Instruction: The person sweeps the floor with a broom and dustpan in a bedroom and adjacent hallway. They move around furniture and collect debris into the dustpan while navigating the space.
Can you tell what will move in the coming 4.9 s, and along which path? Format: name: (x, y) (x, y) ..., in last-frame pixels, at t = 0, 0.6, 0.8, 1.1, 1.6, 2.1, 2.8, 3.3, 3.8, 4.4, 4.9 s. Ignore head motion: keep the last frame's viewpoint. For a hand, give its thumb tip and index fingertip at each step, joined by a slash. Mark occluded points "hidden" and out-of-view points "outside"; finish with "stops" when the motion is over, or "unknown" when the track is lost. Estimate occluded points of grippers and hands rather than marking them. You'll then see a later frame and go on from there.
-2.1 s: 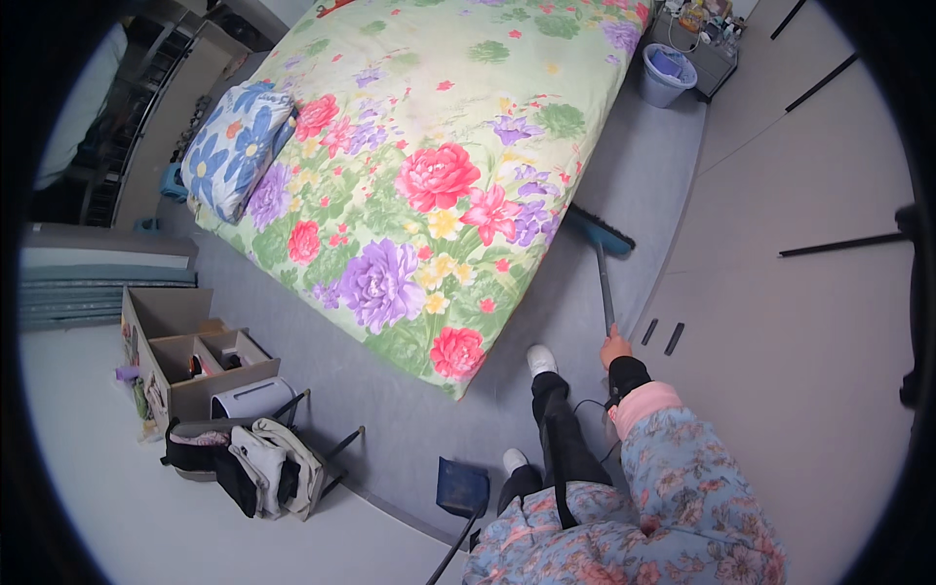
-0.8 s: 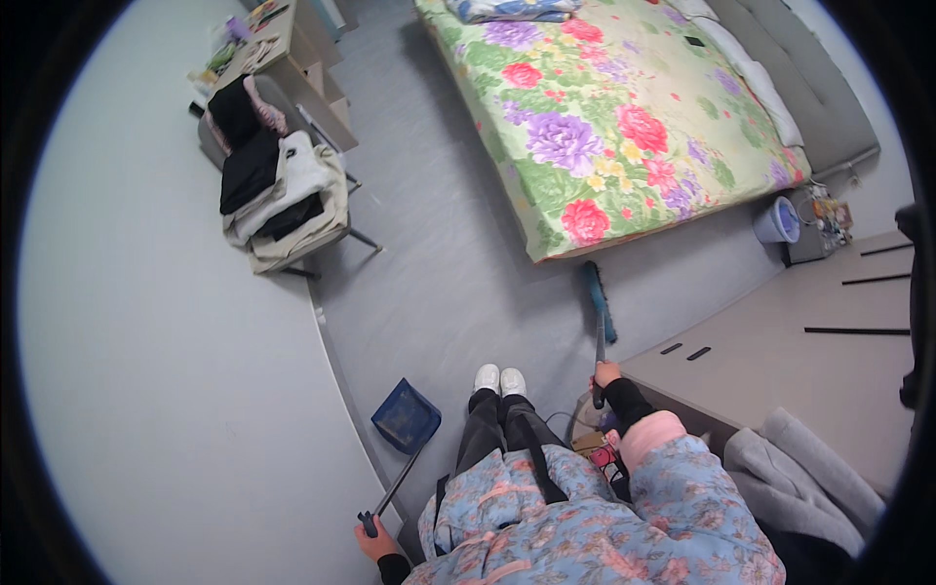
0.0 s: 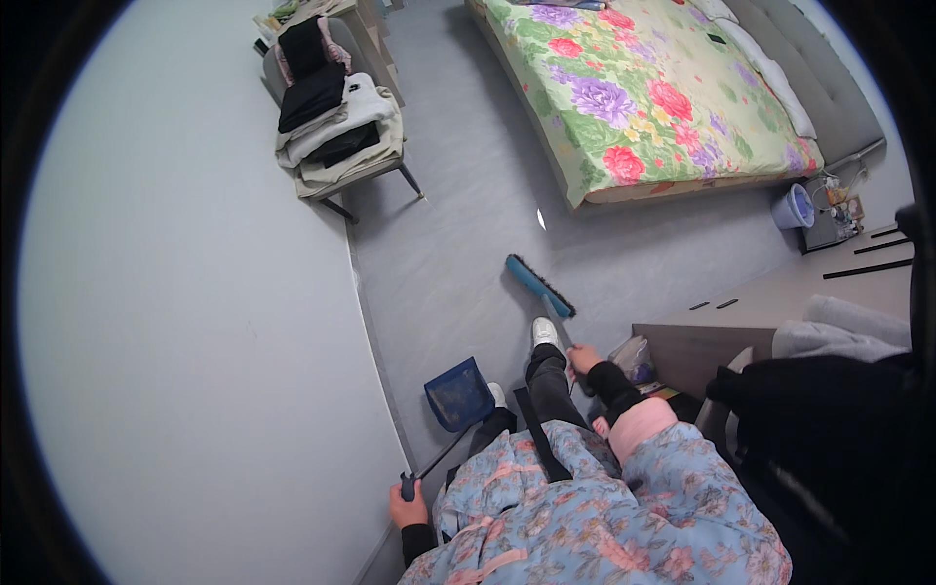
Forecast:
broom with teal head and gray handle: (544, 294) (602, 311) (622, 314) (619, 317) (559, 319) (604, 380) (558, 303) (548, 262) (535, 296) (539, 458) (505, 550)
blue long-handled dustpan: (459, 396) (441, 341) (445, 308) (453, 275) (444, 257) (445, 273) (418, 269) (416, 254) (405, 248) (482, 282) (524, 414)
left hand: (418, 483)/(406, 488) (377, 411)/(365, 415) (362, 369)/(349, 372) (347, 306)/(333, 304) (350, 251)/(338, 246) (332, 254)/(321, 250) (326, 268)/(314, 265) (310, 273)/(299, 272) (335, 256)/(324, 252) (407, 262)/(398, 248) (482, 377)/(481, 359)
right hand: (568, 351)/(568, 354) (607, 383)/(605, 388) (599, 382)/(599, 385) (566, 367)/(571, 369) (528, 381)/(531, 379) (547, 397)/(546, 397) (513, 363)/(515, 360) (505, 349)/(518, 343) (499, 406)/(505, 401) (453, 494)/(460, 492) (431, 541)/(429, 540)

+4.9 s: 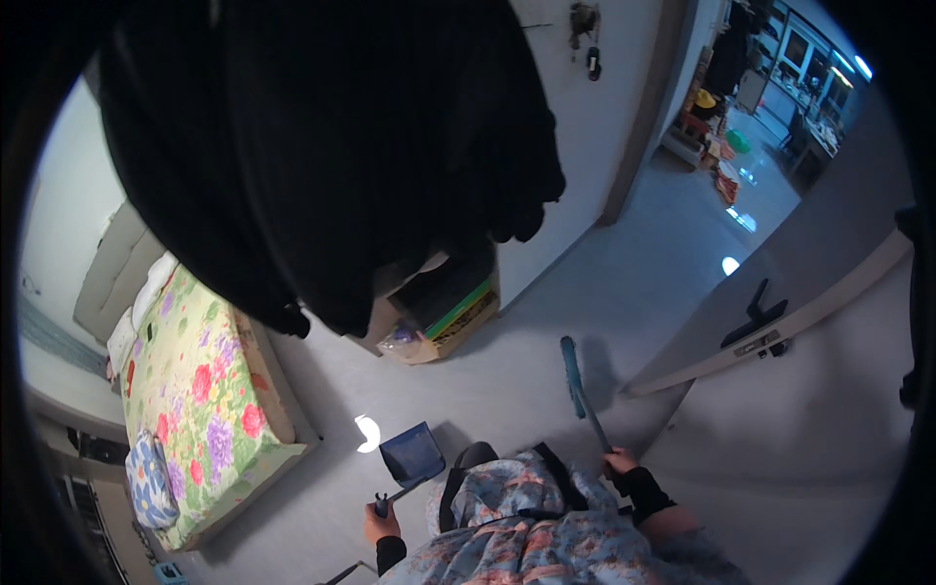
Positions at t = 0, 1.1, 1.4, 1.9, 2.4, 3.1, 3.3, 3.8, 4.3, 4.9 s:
broom with teal head and gray handle: (575, 383) (654, 260) (643, 243) (631, 222) (618, 236) (628, 222) (618, 233) (580, 284) (511, 349) (619, 294)
blue long-handled dustpan: (412, 456) (523, 352) (527, 343) (533, 344) (528, 350) (528, 344) (522, 354) (473, 405) (411, 439) (443, 455)
left hand: (391, 504)/(377, 509) (486, 407)/(475, 413) (497, 400)/(488, 408) (496, 396)/(492, 408) (490, 402)/(482, 411) (503, 414)/(492, 426) (484, 427)/(474, 440) (411, 475)/(400, 487) (373, 500)/(363, 506) (382, 542)/(373, 550)
right hand: (601, 457)/(602, 458) (649, 296)/(646, 306) (640, 277)/(640, 285) (627, 261)/(628, 265) (630, 281)/(631, 287) (636, 263)/(637, 270) (623, 275)/(622, 280) (588, 345)/(590, 345) (560, 406)/(563, 414) (630, 349)/(629, 353)

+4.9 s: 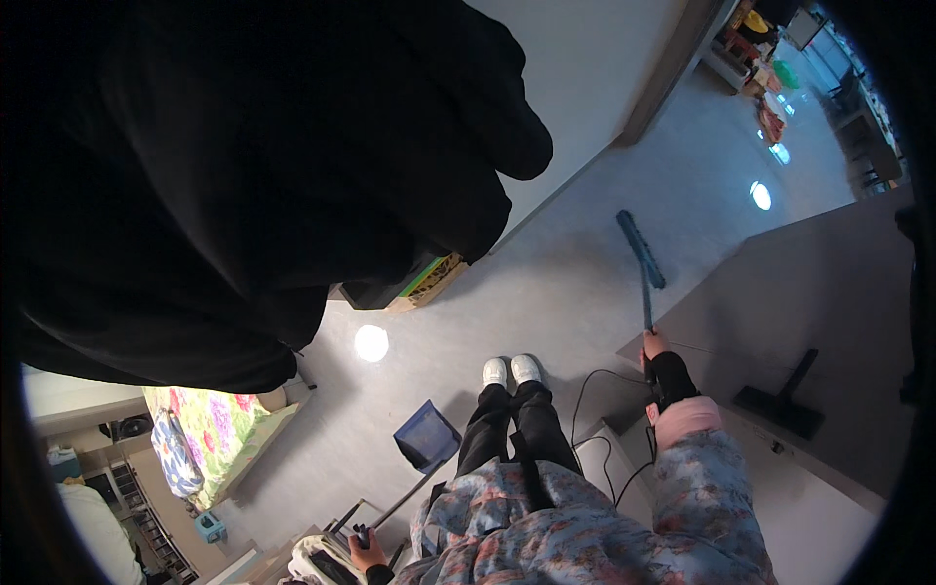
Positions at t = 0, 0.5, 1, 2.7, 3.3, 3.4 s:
broom with teal head and gray handle: (642, 257) (610, 303) (475, 377) (375, 446) (394, 443) (391, 445)
blue long-handled dustpan: (427, 437) (406, 444) (342, 466) (333, 498) stops
left hand: (370, 531)/(363, 538) (337, 541)/(334, 546) (302, 542)/(302, 549) (331, 554)/(328, 558) (340, 546)/(338, 550) (341, 547)/(339, 551)
right hand: (645, 331)/(644, 332) (588, 380)/(593, 371) (469, 454)/(479, 441) (426, 508)/(434, 493) (416, 488)/(418, 486) (412, 489)/(413, 488)

